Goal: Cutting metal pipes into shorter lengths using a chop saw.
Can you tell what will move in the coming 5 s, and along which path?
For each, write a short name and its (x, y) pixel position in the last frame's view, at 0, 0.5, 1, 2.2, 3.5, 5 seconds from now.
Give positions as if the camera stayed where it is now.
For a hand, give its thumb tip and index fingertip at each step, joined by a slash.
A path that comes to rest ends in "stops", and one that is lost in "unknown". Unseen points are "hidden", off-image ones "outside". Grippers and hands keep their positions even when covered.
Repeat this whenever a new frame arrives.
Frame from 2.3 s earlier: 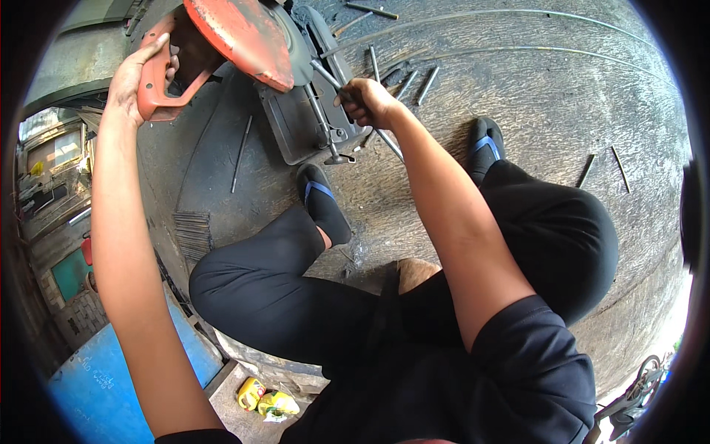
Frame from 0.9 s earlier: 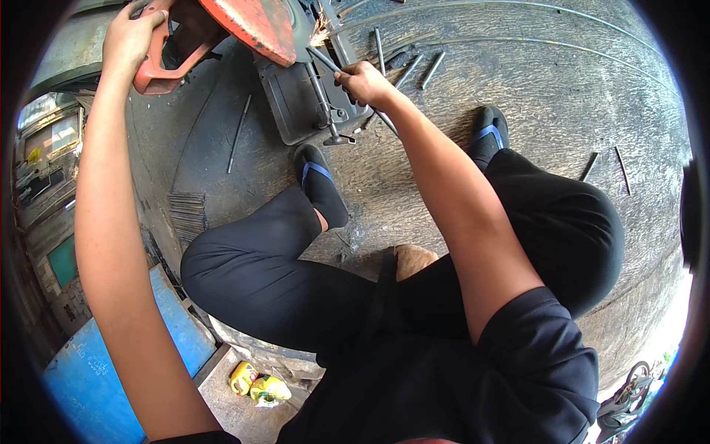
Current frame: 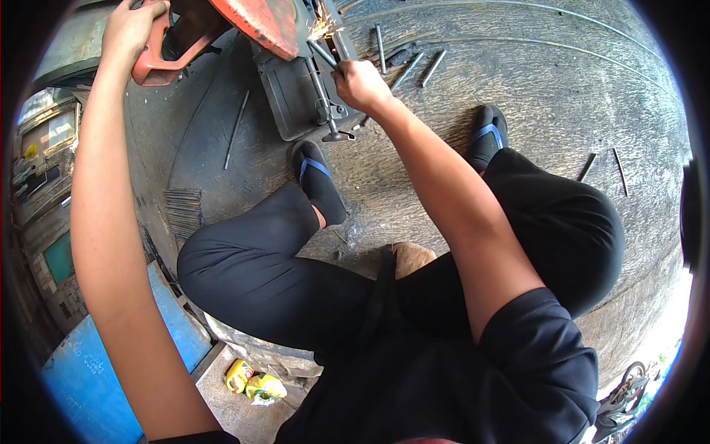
left hand: outside outside (166, 1)/(173, 4) outside outside outside
right hand: (334, 75)/(341, 80) (329, 68)/(335, 73) (342, 60)/(333, 77) (331, 74)/(341, 77) (337, 65)/(335, 80) (339, 59)/(345, 72)

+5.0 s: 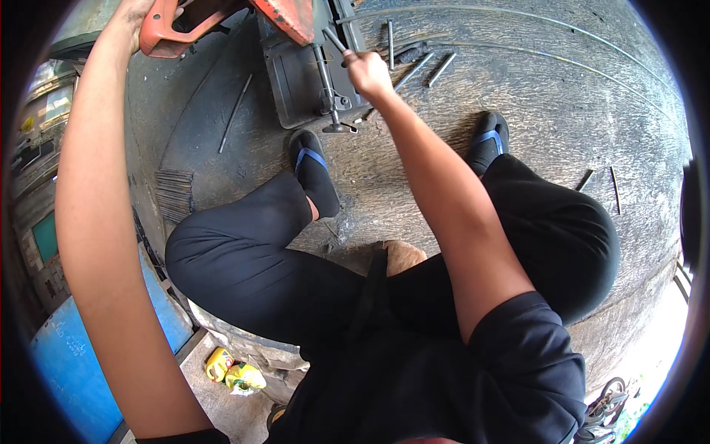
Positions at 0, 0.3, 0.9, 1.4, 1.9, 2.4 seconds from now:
dark metal pipe: (369, 79) (373, 85) (371, 91) (364, 92) (363, 98) (362, 99)
right hand: (347, 50)/(351, 64) (355, 48)/(351, 63) (347, 55)/(343, 73) (336, 57)/(340, 75) (333, 63)/(342, 69) (332, 73)/(343, 76)

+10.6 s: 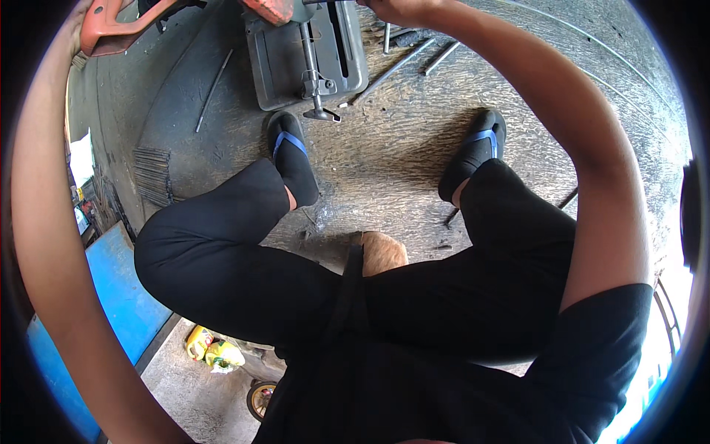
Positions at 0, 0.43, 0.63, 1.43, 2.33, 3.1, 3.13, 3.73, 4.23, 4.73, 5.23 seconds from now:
dark metal pipe: (377, 3) (383, 6) (425, 16) outside (101, 424) (30, 206) (32, 205) (74, 203) (82, 198) (91, 201) (244, 84)
orange chop saw: hidden (263, 5) outside (93, 15) stops
right hand: (372, 3)/(372, 3) (363, 9)/(373, 13) (386, 0)/(390, 2) outside (172, 393)/(123, 408) (98, 252)/(104, 218) (113, 246)/(106, 225) (133, 219)/(173, 187) (140, 212)/(209, 180) (137, 198)/(196, 145) (248, 23)/(224, 41)

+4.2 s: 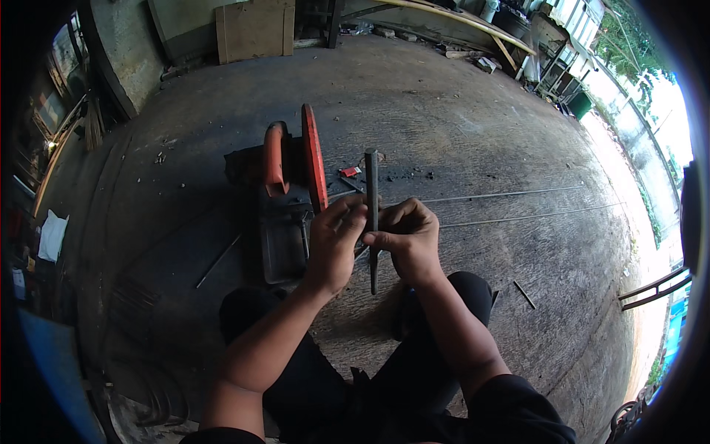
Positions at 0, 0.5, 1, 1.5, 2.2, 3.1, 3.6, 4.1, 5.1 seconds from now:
dark metal pipe: (373, 224) (372, 226) (358, 233) (353, 259) (342, 260) (337, 261) stops
left hand: (362, 208)/(375, 202) (363, 208)/(376, 201) (360, 206)/(363, 208) (278, 141)/(269, 144) (274, 141)/(267, 142) stops
right hand: (368, 235)/(392, 227) (365, 234)/(389, 226) (363, 218)/(349, 220) (349, 240)/(341, 243) (333, 248)/(328, 252) (326, 253)/(326, 254) (325, 253)/(326, 254) stops

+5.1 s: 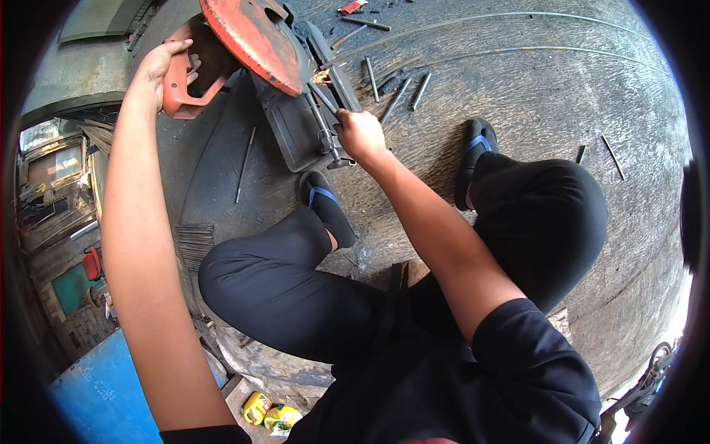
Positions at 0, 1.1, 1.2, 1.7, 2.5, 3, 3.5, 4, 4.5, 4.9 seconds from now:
dark metal pipe: (355, 130) (370, 159) (385, 147) (375, 39) (290, 16) (311, 15) (334, 21) (298, 19) (240, 28) (245, 2)
orange chop saw: (253, 52) (250, 52) (260, 53) (220, 55) stops
left hand: (191, 41)/(189, 43) (182, 35)/(184, 40) (179, 36)/(173, 43) (280, 77)/(276, 53) (270, 63)/(274, 36) (247, 72)/(261, 50) (305, 51)/(303, 18) (267, 42)/(269, 16) (203, 59)/(224, 45) (182, 73)/(205, 59)
right hand: (337, 127)/(342, 122) (356, 160)/(357, 157) (367, 146)/(369, 141) (351, 34)/(355, 37) (257, 24)/(265, 17) outside outside outside outside (207, 33)/outside

